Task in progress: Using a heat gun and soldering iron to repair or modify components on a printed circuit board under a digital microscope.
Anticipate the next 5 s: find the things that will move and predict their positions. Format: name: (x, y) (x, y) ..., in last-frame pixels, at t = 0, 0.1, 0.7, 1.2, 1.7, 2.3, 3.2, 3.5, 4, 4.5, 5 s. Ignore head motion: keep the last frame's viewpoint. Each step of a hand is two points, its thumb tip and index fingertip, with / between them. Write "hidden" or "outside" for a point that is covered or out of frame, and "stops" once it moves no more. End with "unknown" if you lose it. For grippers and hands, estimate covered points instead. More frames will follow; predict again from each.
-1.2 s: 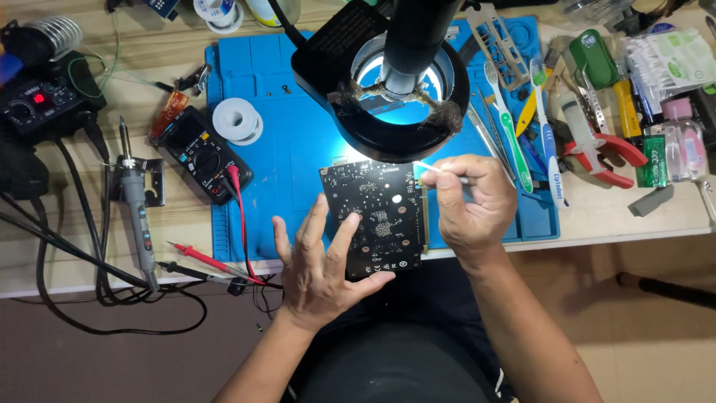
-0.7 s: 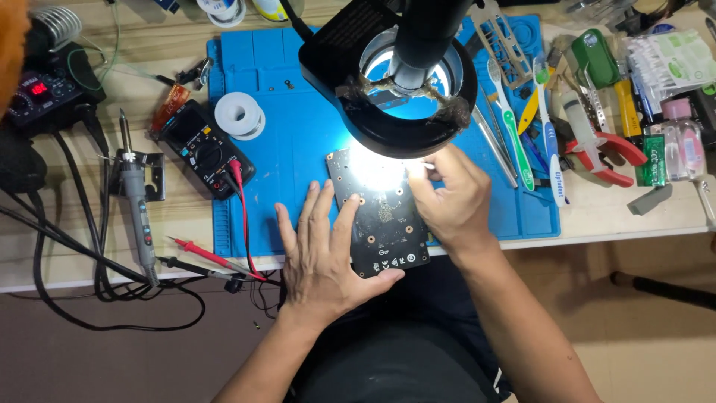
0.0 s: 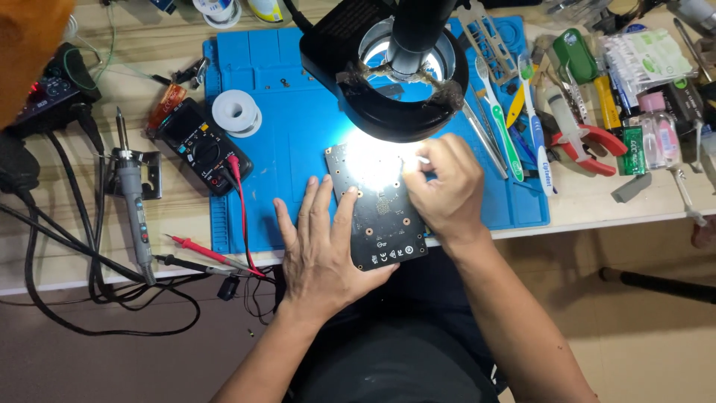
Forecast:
white cotton swab: (421, 160) (422, 160) (384, 173) (387, 176) (400, 173) (420, 161) (435, 167) (437, 163) (436, 165) (469, 145) (469, 145)
left hand: (400, 262)/(352, 193) (401, 263)/(352, 193) (398, 263)/(352, 194) (399, 265)/(352, 195) (400, 263)/(353, 194) (401, 264)/(354, 194) (402, 265)/(354, 194) (401, 265)/(354, 194) (401, 265)/(354, 194) (392, 257)/(356, 194) (386, 253)/(350, 205)
right hand: (421, 158)/(424, 170) (420, 160)/(423, 172) (376, 171)/(387, 177) (378, 171)/(395, 185) (403, 171)/(417, 191) (421, 162)/(427, 177) (439, 161)/(432, 170) (440, 157)/(435, 167) (440, 159)/(434, 165) (409, 203)/(425, 192) (414, 213)/(430, 195)

